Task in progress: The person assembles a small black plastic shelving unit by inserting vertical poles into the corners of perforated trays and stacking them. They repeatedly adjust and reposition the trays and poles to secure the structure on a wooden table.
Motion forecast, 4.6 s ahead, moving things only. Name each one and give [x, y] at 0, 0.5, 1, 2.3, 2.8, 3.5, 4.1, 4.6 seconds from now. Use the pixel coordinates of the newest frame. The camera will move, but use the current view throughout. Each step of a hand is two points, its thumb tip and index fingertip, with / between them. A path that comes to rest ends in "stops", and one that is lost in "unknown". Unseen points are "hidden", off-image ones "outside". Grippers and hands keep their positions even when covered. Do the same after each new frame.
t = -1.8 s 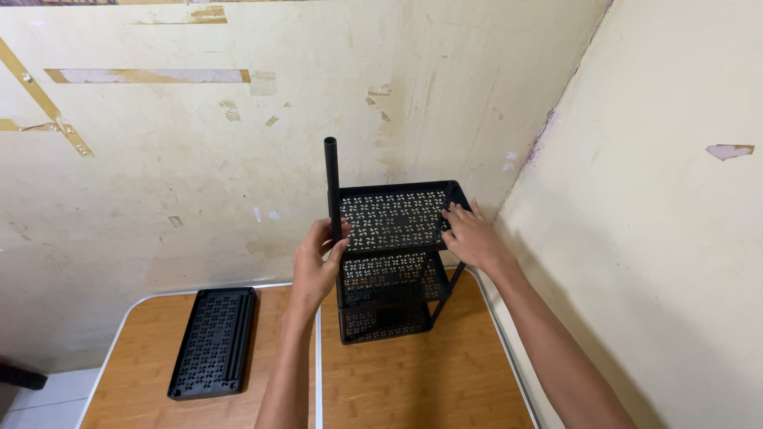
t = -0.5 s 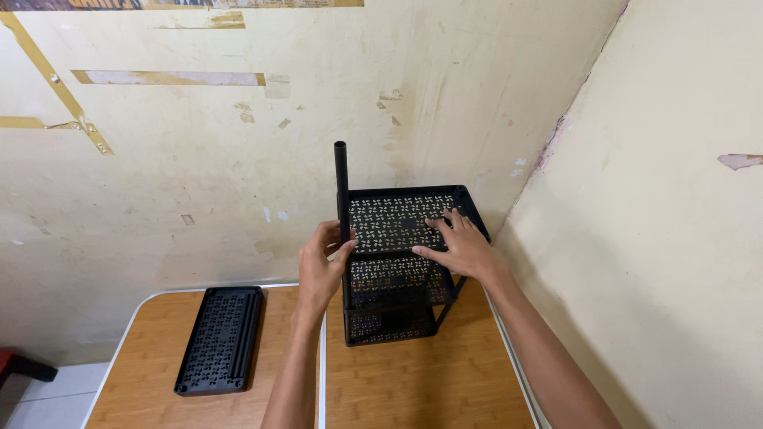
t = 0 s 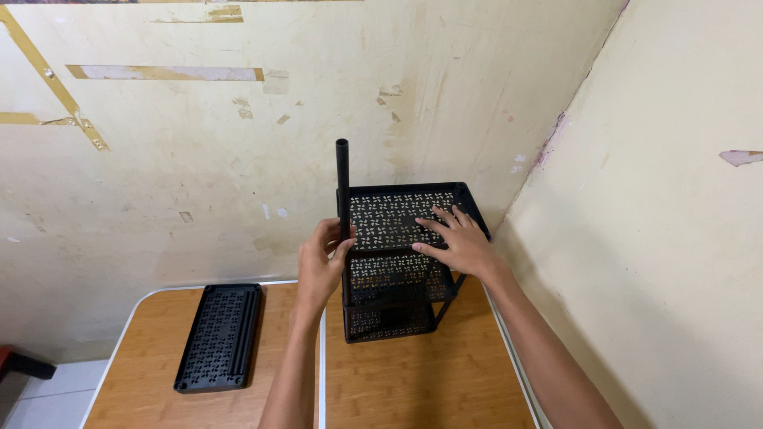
right hand: [415, 251]/[419, 222] [414, 251]/[419, 224] [413, 250]/[422, 221] [450, 237]/[452, 223] stops

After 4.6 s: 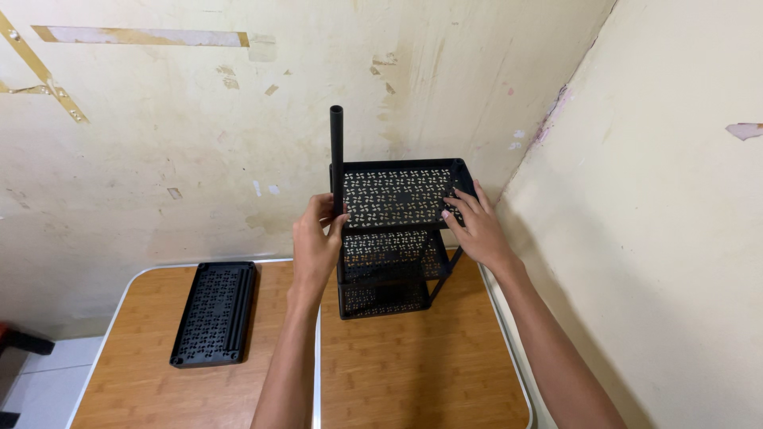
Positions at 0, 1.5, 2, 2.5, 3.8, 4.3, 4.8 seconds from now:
right hand: [445, 214]/[447, 201] [393, 226]/[389, 210] [392, 228]/[389, 212] [392, 228]/[395, 207] [392, 230]/[395, 208] [403, 217]/[397, 203] [403, 215]/[399, 200]

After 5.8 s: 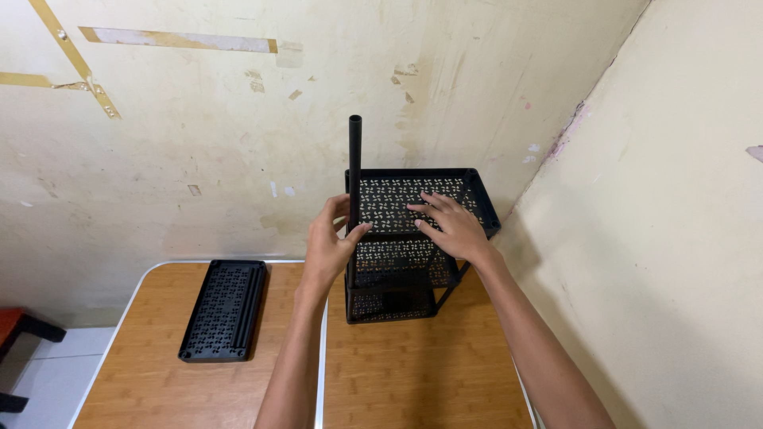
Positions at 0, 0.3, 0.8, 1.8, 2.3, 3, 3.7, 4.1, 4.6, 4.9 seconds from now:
black plastic pole: [354, 173] [356, 173] [355, 172] [352, 169] [354, 169] [329, 166] [273, 209] [208, 248] [198, 263] [224, 284]
left hand: [367, 223]/[352, 197] [363, 224]/[355, 205] [361, 221]/[360, 205] [357, 219]/[358, 201] [359, 222]/[360, 205] [362, 215]/[347, 205] [292, 263]/[277, 241] [232, 293]/[215, 273] [208, 307]/[198, 292] [227, 321]/[223, 309]
right hand: [416, 225]/[412, 209] [416, 225]/[413, 210] [415, 225]/[411, 209] [428, 234]/[424, 225] [450, 236]/[453, 216] [451, 236]/[452, 216] [327, 258]/[302, 245] [261, 286]/[236, 261] [247, 311]/[237, 282] [255, 322]/[250, 297]

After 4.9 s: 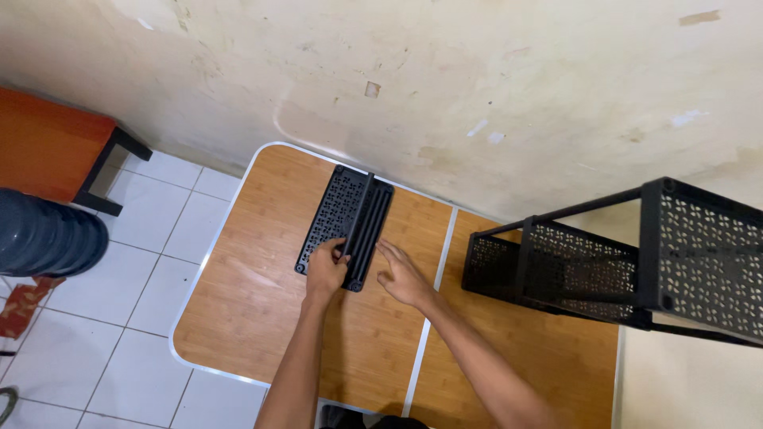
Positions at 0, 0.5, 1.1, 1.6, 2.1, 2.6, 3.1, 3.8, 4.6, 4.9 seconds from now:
black plastic pole: [358, 217] [364, 225] [360, 232] stops
black three-tier plastic shelving unit: [626, 265] [626, 265] [626, 265] [626, 265] [626, 265] [626, 265] [616, 260] [610, 264] [611, 269] [605, 265]
left hand: [346, 258]/[342, 240] [351, 262]/[351, 244] [350, 258]/[349, 238] [377, 222]/[381, 202] [538, 228]/[553, 203] [687, 281]/[680, 237] [657, 271]/[623, 275] [625, 248]/[604, 274] [630, 272]/[621, 285] [606, 244]/[599, 276]
right hand: [380, 275]/[379, 242] [373, 270]/[381, 231] [373, 266]/[378, 232] [414, 235]/[422, 194] [561, 269]/[591, 214] [683, 306]/[695, 261] [683, 306]/[675, 275] [670, 305]/[673, 282] [668, 305]/[665, 276] [655, 309]/[657, 287]

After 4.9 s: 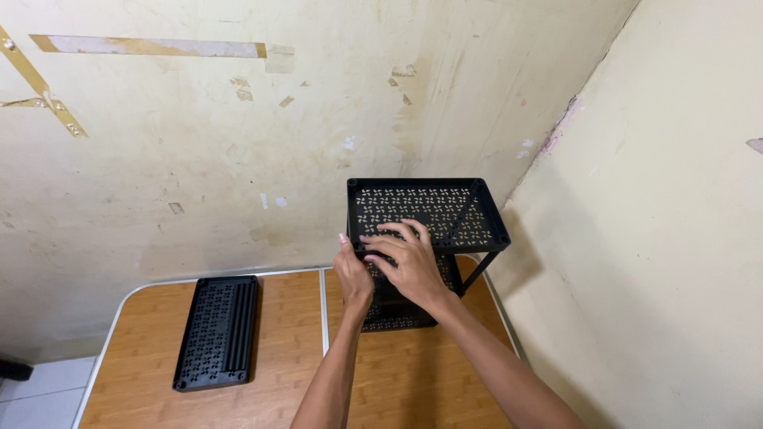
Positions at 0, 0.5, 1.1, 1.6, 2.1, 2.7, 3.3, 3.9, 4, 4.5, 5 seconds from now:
left hand: [340, 236]/[367, 258] [341, 233]/[363, 257] [348, 234]/[361, 262] [348, 239]/[366, 256] [349, 233]/[362, 259] [349, 240]/[366, 258] [353, 232]/[361, 263] stops

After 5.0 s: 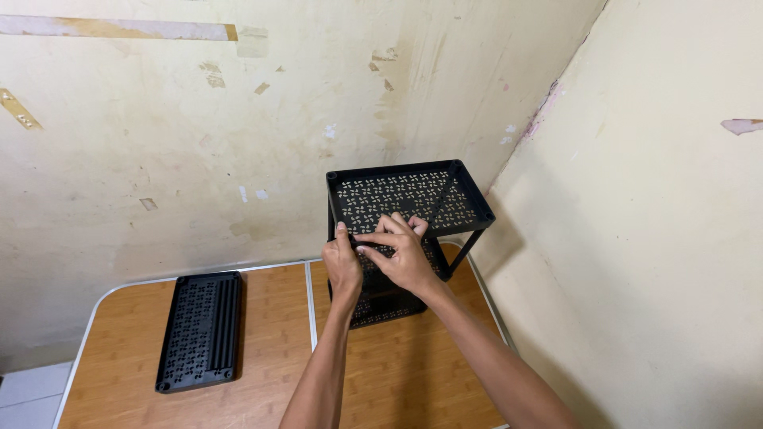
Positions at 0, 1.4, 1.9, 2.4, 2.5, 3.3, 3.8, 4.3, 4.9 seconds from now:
black three-tier plastic shelving unit: [395, 240] [395, 241] [397, 240] [408, 246] [408, 249] [412, 269] [446, 263] [466, 258] [465, 246]
left hand: [339, 224]/[353, 257] [340, 223]/[351, 256] [345, 230]/[345, 265] [343, 222]/[317, 218] [349, 222]/[328, 216] [359, 256]/[365, 271] [411, 247]/[417, 260] [453, 233]/[453, 249] [456, 232]/[459, 247]
right hand: [359, 252]/[355, 241] [360, 251]/[356, 240] [363, 258]/[359, 244] [404, 239]/[410, 264] [412, 244]/[422, 270] [420, 300]/[409, 276] [452, 259]/[438, 249] [465, 249]/[469, 243] [472, 244]/[476, 237]

